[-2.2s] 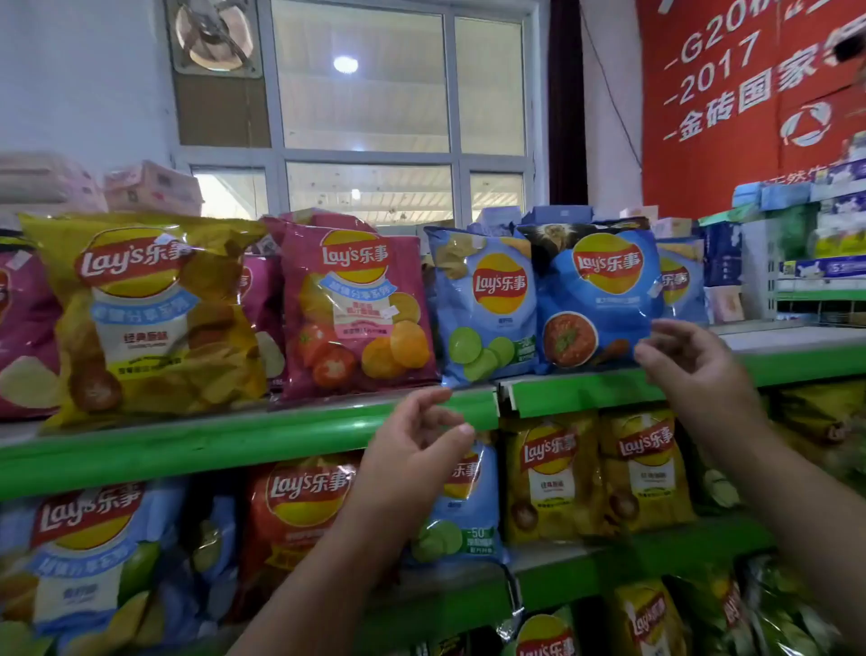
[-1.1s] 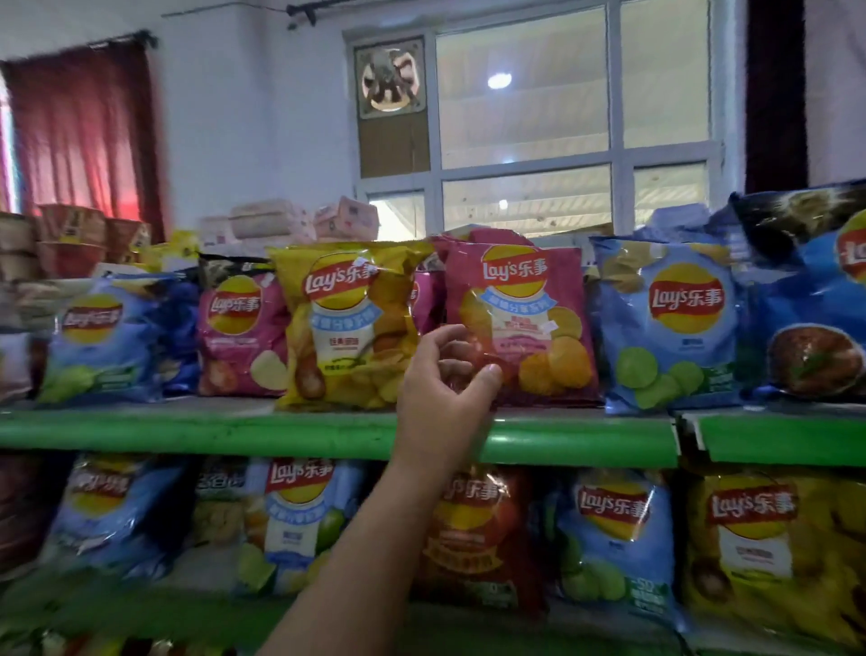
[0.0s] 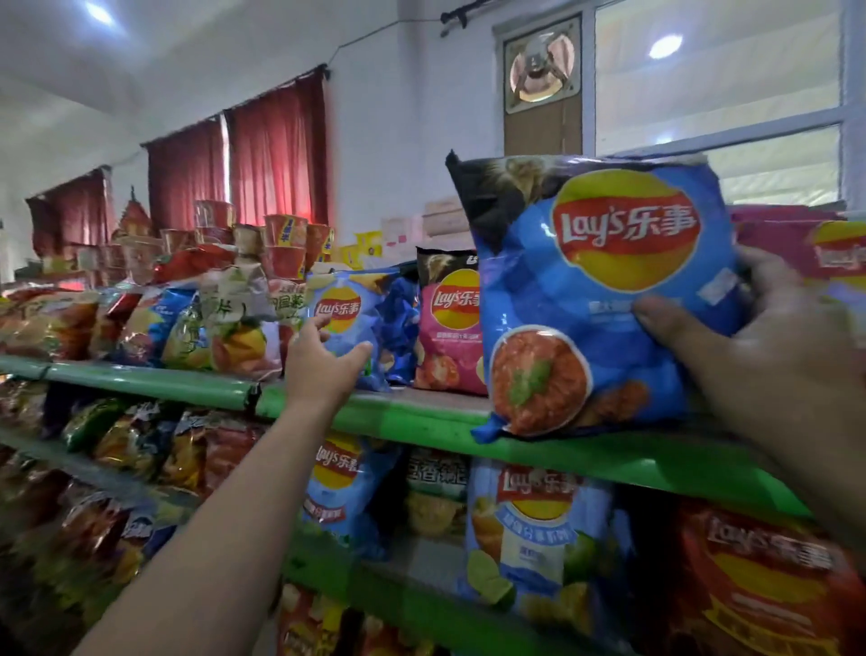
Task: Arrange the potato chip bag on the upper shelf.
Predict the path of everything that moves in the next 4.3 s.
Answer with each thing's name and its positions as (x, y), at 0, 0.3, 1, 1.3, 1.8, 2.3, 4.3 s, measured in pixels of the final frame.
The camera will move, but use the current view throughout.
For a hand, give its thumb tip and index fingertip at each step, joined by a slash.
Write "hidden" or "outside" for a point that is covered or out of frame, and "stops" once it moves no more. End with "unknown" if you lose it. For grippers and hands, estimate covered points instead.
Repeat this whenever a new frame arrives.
dark blue Lay's meat sauce chip bag: hidden (443, 309) (362, 315) (350, 317) (373, 322) (330, 323) (330, 323)
light blue Lay's lime chip bag: (346, 325) (341, 327) (205, 261) (220, 282) (290, 301) (561, 288) outside
large yellow Lay's classic chip bag: (605, 323) (605, 323) (605, 323) (605, 323) (605, 323) hidden (526, 275)

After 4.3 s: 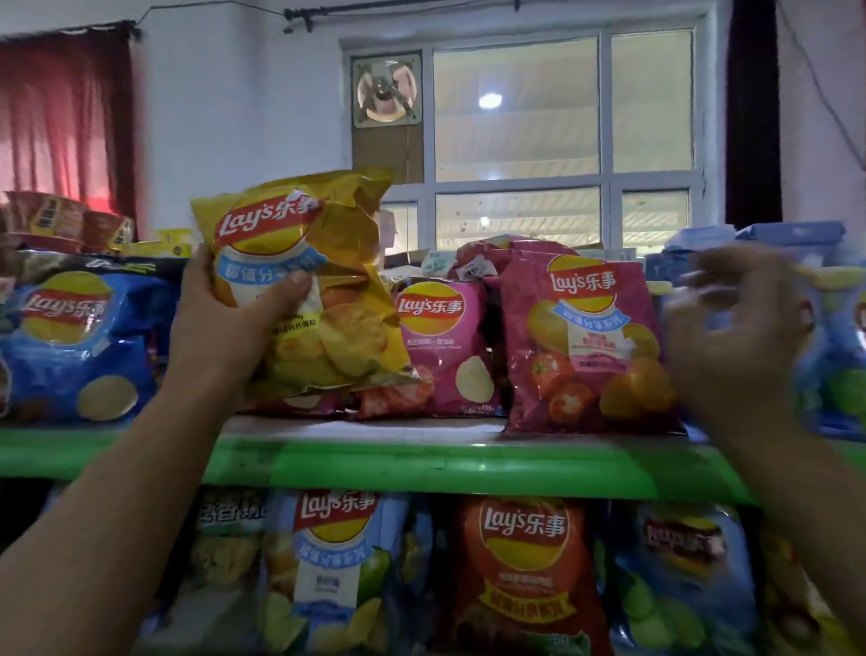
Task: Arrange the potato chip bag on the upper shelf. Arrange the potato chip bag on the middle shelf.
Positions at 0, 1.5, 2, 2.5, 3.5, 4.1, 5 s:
large yellow Lay's classic chip bag: (309, 287) (193, 316) (277, 345) (274, 343) (259, 345) stops
pink Lay's tomato chip bag with black top: (300, 402) (400, 318) (425, 332) (419, 334) stops
left hand: (303, 276)/(233, 238) (153, 295)/(94, 250) (265, 322)/(217, 292) (264, 335)/(213, 302) (428, 395)/(398, 322) (415, 483)/(392, 434) (323, 578)/(261, 516)
right hand: (675, 318)/(679, 289) (435, 292)/(477, 233) (468, 305)/(515, 255) (456, 325)/(505, 273) (564, 389)/(624, 330) (596, 493)/(609, 466) (544, 553)/(572, 508)

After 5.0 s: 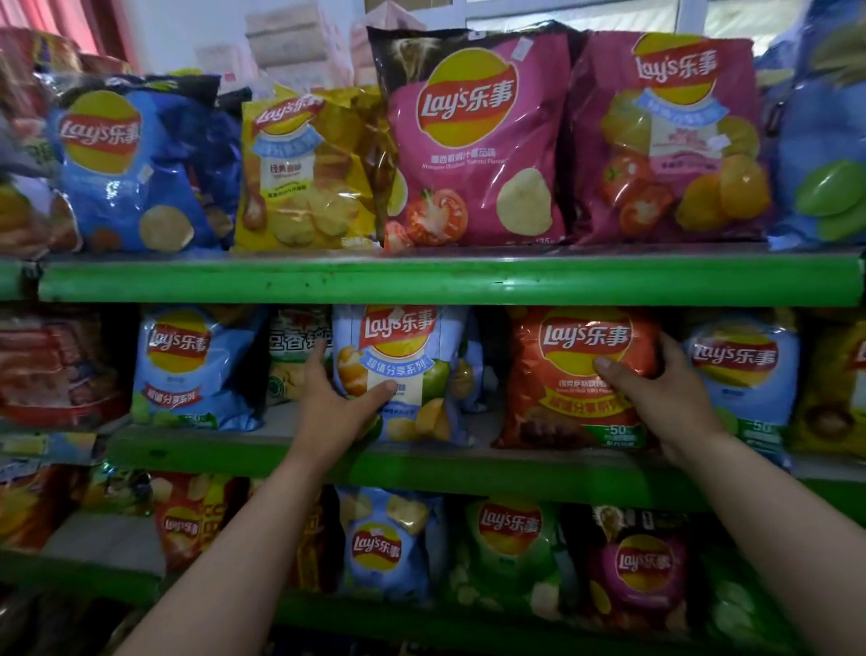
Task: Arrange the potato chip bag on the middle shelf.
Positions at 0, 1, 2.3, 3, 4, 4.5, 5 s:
light blue Lay's lime share bag with white label: (399, 375) (509, 372) (590, 375) stops
red Lay's barbecue share bag: (579, 379) (680, 431) (314, 395) (296, 382) (234, 372) (234, 372) (271, 370)
light blue Lay's lime bag with red ribbon: (193, 368) (193, 368) (170, 364) (153, 370) (200, 422) (414, 403) (433, 369)
left hand: (392, 381)/(329, 336) (534, 377)/(452, 335) (198, 365)/(118, 330) (159, 358)/(139, 352) (190, 426)/(173, 407) (364, 451)/(325, 375) (286, 383)/(221, 334)
right hand: (597, 358)/(625, 325) (719, 426)/(723, 376) (354, 389)/(387, 364) (350, 371)/(388, 350) (331, 364)/(334, 366) (434, 382)/(468, 350) (452, 327)/(481, 312)

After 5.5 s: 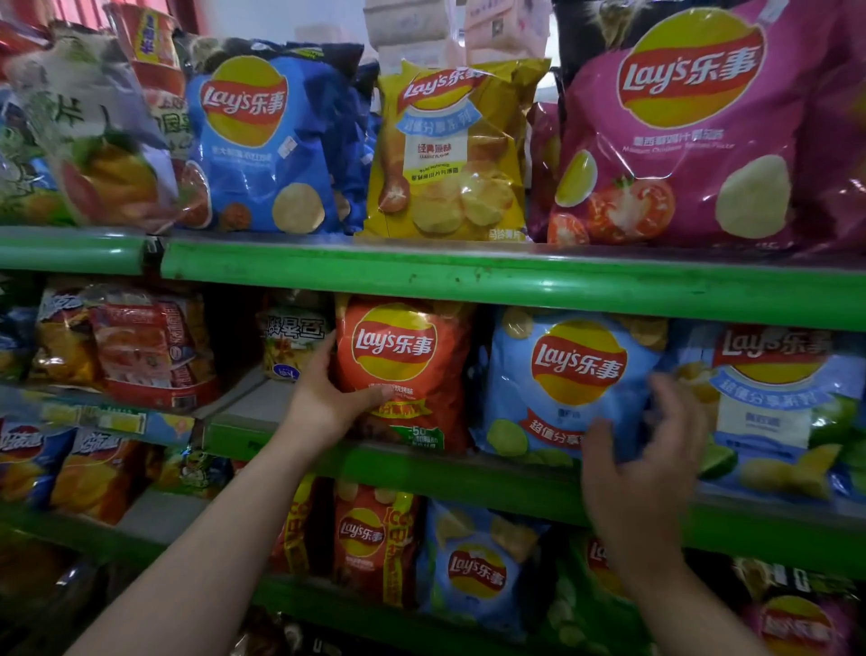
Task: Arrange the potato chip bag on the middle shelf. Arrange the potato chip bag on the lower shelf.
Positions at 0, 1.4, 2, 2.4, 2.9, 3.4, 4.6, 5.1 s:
green and white rice crust snack bag: hidden (321, 353) (278, 350) (272, 350) (277, 348) (282, 346) hidden hidden
small pink Lay's bag with black top: (792, 611) (792, 611) (792, 611) (792, 611) (792, 611) (792, 611) (806, 636) outside
left hand: (395, 388)/(342, 329) (326, 342)/(316, 328) (251, 342)/(263, 322) (261, 350)/(257, 328) (274, 378)/(250, 333) (325, 407)/(294, 366) (666, 623)/(684, 621) outside
right hand: (596, 406)/(641, 371) (436, 354)/(462, 326) (418, 344)/(449, 324) (415, 348)/(450, 320) (420, 369)/(464, 330) (460, 425)/(466, 400) outside/(835, 627) outside/(852, 649)

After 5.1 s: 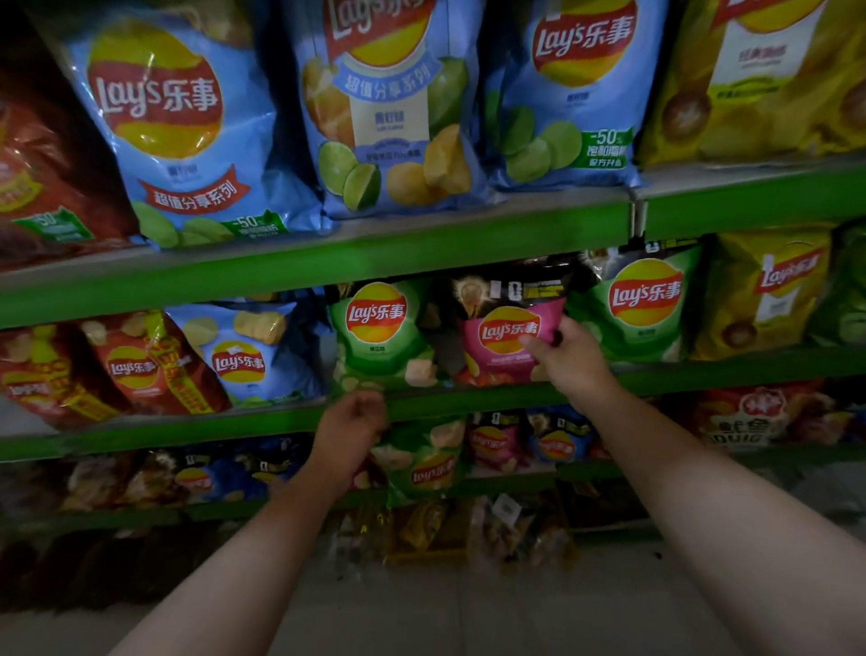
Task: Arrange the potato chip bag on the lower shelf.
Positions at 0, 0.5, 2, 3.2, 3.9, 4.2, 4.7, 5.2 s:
small pink Lay's bag with black top: (511, 331) (520, 446) (437, 445) stops
green Lay's chip bag: (422, 460) (419, 460) (357, 502) (506, 306) (499, 312) stops
left hand: (380, 411)/(385, 405) (411, 462)/(380, 427) (332, 517)/(333, 490) (479, 324)/(445, 270) (480, 357)/(459, 339) (545, 434)/(539, 427) (599, 459)/(583, 432) (602, 456)/(569, 418)
right hand: (519, 330)/(526, 321) (535, 456)/(541, 434) (434, 453)/(461, 447) (527, 269)/(542, 267) (646, 354)/(641, 350) (708, 454)/(709, 467) (742, 441)/(783, 401) (758, 437)/(746, 388)

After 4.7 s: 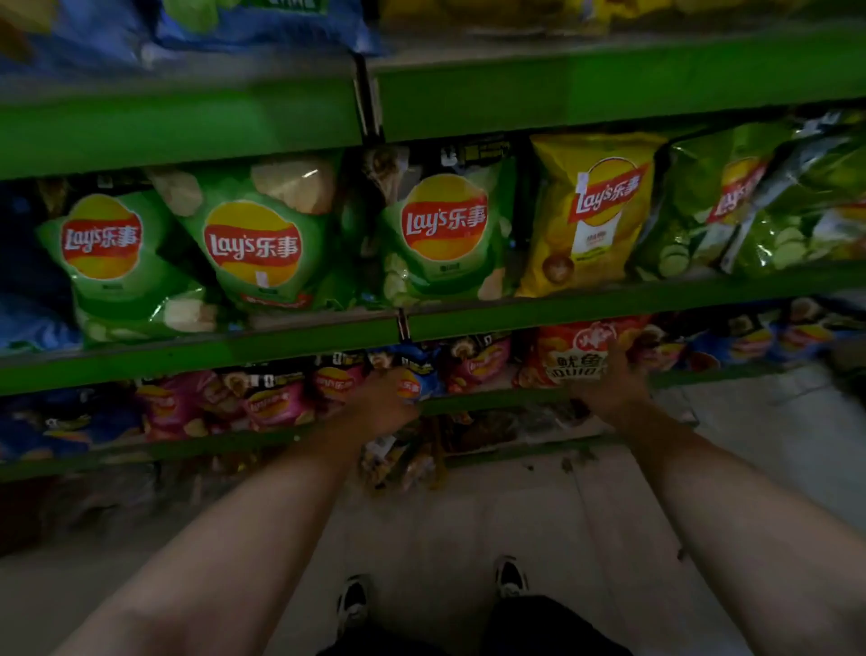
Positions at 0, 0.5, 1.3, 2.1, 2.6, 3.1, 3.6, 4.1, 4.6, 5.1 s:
red and white squid snack bag: (582, 354) (581, 354) (161, 495) outside outside outside outside outside outside outside
small blue Lay's bag with black top: outside outside outside outside outside outside (16, 505) (5, 490) outside outside
left hand: (418, 405)/(411, 375) (428, 400)/(404, 360) (221, 520)/(177, 458) outside outside outside outside outside outside outside
right hand: (560, 381)/(607, 340) (583, 374)/(581, 325) (191, 474)/(198, 414) outside outside outside (28, 486)/(22, 488) (15, 474)/(8, 467) (1, 467)/(4, 452) outside

